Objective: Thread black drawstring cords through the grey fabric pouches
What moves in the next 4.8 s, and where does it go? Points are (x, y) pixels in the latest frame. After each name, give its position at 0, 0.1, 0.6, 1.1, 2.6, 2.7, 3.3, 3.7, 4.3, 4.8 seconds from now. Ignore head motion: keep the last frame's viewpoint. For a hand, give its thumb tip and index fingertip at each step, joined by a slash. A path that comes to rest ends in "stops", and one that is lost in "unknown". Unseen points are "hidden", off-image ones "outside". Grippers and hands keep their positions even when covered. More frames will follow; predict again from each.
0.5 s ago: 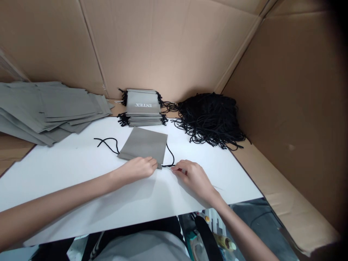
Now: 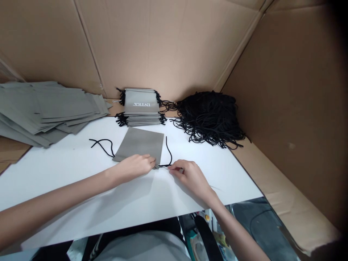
grey fabric pouch: (140, 146) (141, 145) (140, 144) (154, 145) (148, 149) (144, 148) (147, 151) (140, 145) (143, 145) (149, 149)
black drawstring cord: (170, 162) (170, 161) (168, 162) (168, 162) (166, 170) (164, 167) (165, 168) (160, 169) (161, 166) (162, 168)
thin metal threading needle: (166, 167) (166, 167) (164, 168) (175, 164) (168, 167) (165, 167) (165, 171) (162, 166) (165, 165) (165, 168)
left hand: (143, 163)/(149, 167) (142, 164)/(147, 169) (149, 164)/(150, 170) (148, 158)/(152, 162) (149, 169)/(157, 166) (149, 171)/(157, 167) (152, 174)/(159, 173) (151, 168)/(155, 170) (145, 160)/(153, 164) (148, 166)/(158, 167)
right hand: (174, 170)/(168, 171) (173, 170)/(168, 172) (171, 170)/(166, 171) (183, 167)/(176, 171) (180, 174)/(169, 172) (179, 174)/(168, 175) (174, 176)/(165, 177) (169, 169)/(159, 165) (172, 168)/(167, 166) (174, 172)/(167, 176)

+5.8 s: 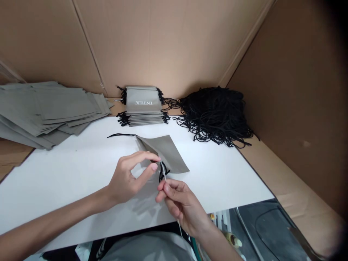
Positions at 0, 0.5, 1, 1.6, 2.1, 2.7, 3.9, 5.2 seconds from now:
grey fabric pouch: (163, 151) (179, 160) (177, 160) (182, 159) (179, 162) (179, 159) (175, 163) (176, 164)
black drawstring cord: (163, 171) (163, 178) (162, 180) (164, 180) (162, 176) (158, 180) (159, 184) (161, 184)
thin metal threading needle: (165, 180) (161, 184) (163, 182) (166, 180) (165, 179) (161, 183) (164, 187) (165, 184)
left hand: (155, 165)/(160, 161) (161, 166)/(156, 155) (154, 171)/(162, 155) (156, 166)/(167, 153) (161, 162)/(164, 143) (156, 158)/(151, 141) (162, 162)/(154, 153) (161, 176)/(161, 149)
right hand: (163, 182)/(159, 189) (159, 186)/(154, 188) (161, 184)/(155, 189) (165, 184)/(158, 192) (166, 182)/(159, 191) (164, 191)/(158, 195) (165, 193)/(159, 197) (171, 191)/(164, 193)

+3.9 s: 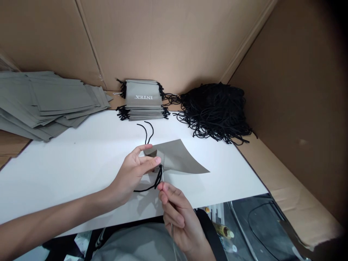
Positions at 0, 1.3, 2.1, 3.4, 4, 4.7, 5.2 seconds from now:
grey fabric pouch: (175, 157) (175, 157) (175, 159) (162, 145) (178, 158) (173, 155) (175, 158)
black drawstring cord: (159, 176) (160, 176) (165, 177) (166, 182) (157, 182) (160, 179) (161, 180)
thin metal threading needle: (163, 179) (165, 176) (168, 178) (170, 182) (164, 182) stops
left hand: (162, 155)/(153, 147) (161, 168)/(161, 143) (166, 174)/(165, 142) (155, 170)/(169, 176) (165, 167)/(157, 141) (160, 165)/(153, 145) (163, 163)/(149, 143)
right hand: (165, 185)/(158, 189) (170, 183)/(163, 185) (176, 185)/(171, 186) (176, 187)/(173, 189) (167, 186)/(161, 190) (160, 191)/(158, 192) (161, 184)/(155, 190)

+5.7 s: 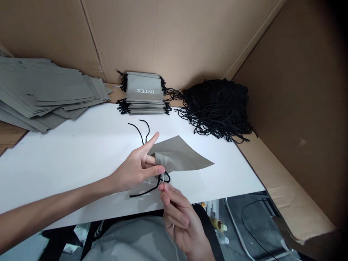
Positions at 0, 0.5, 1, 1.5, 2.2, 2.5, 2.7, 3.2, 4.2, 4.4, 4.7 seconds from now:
grey fabric pouch: (178, 154) (182, 153) (181, 156) (177, 155) (190, 158) (193, 163) (198, 166) (183, 154) (178, 170) (174, 165) (179, 172)
black drawstring cord: (160, 179) (160, 178) (161, 179) (161, 180) (159, 182) (156, 186) (157, 185) (159, 184) (160, 197) (163, 196) (146, 141)
thin metal threading needle: (164, 179) (165, 177) (166, 175) (161, 180) (161, 183) (158, 185) (160, 184) (164, 187) (160, 199) stops
left hand: (167, 167)/(155, 134) (166, 169)/(158, 129) (167, 165)/(160, 130) (164, 162)/(154, 150) (168, 158)/(166, 176) (165, 163)/(155, 186) (167, 166)/(157, 192) (165, 159)/(160, 175) (166, 175)/(161, 189) (160, 156)/(166, 165) (161, 167)/(168, 173)
right hand: (167, 187)/(160, 188) (171, 188)/(164, 187) (170, 187)/(163, 184) (163, 190)/(158, 190) (165, 192)/(157, 195) (161, 191)/(155, 194) (162, 190)/(157, 192) (167, 199)/(166, 216) (168, 204)/(167, 213) (170, 206)/(172, 218) (167, 205)/(168, 215)

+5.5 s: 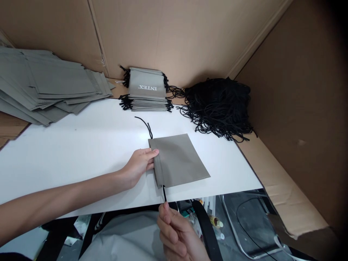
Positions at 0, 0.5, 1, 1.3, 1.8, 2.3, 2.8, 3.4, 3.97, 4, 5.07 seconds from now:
grey fabric pouch: (177, 160) (177, 172) (177, 168) (176, 171) (178, 165) (179, 167) (180, 163) (179, 166) (174, 146) (175, 146) (182, 141)
black drawstring cord: (164, 194) (161, 194) (161, 193) (160, 194) (158, 192) (158, 189) (160, 190) (164, 185) (171, 174) (171, 174) (158, 150)
thin metal threading needle: (163, 194) (163, 193) (162, 193) hidden hidden hidden hidden hidden (173, 192) (174, 194) hidden
left hand: (161, 150)/(165, 155) (164, 160)/(168, 167) (162, 149)/(164, 159) (163, 154)/(163, 165) (162, 139)/(163, 146) (168, 147)/(167, 152) (169, 147)/(168, 152) (164, 151)/(162, 160) (160, 142)/(154, 151) (160, 142)/(154, 151) (148, 150)/(158, 152)
right hand: (167, 204)/(167, 219) (166, 198)/(165, 214) (168, 198)/(167, 212) (167, 198)/(165, 213) (163, 195)/(158, 213) (158, 190)/(155, 209) (164, 189)/(162, 208) (168, 184)/(162, 199) (182, 179)/(186, 170) (177, 179)/(182, 168) (205, 170)/(206, 177)

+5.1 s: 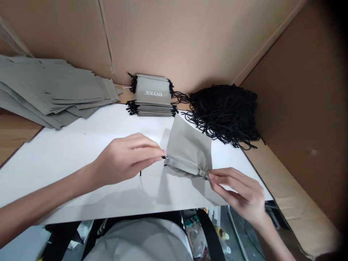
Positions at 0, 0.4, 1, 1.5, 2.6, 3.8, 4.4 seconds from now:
grey fabric pouch: (189, 149) (184, 153) (181, 158) (179, 161) (167, 162) (171, 166) (178, 173)
black drawstring cord: (164, 157) (135, 186) (139, 182) (139, 183) (134, 162) (133, 165) (136, 182)
left hand: (156, 157)/(165, 160) (155, 166)/(157, 172) (151, 161)/(150, 168) (143, 159)/(148, 165) (130, 149)/(131, 155) (136, 149)/(135, 155) (137, 163)/(133, 175)
right hand: (212, 179)/(213, 187) (211, 182)/(213, 192) (213, 179)/(215, 185) (215, 179)/(220, 184) (198, 187)/(203, 183) (206, 172)/(204, 176) (212, 188)/(220, 183)

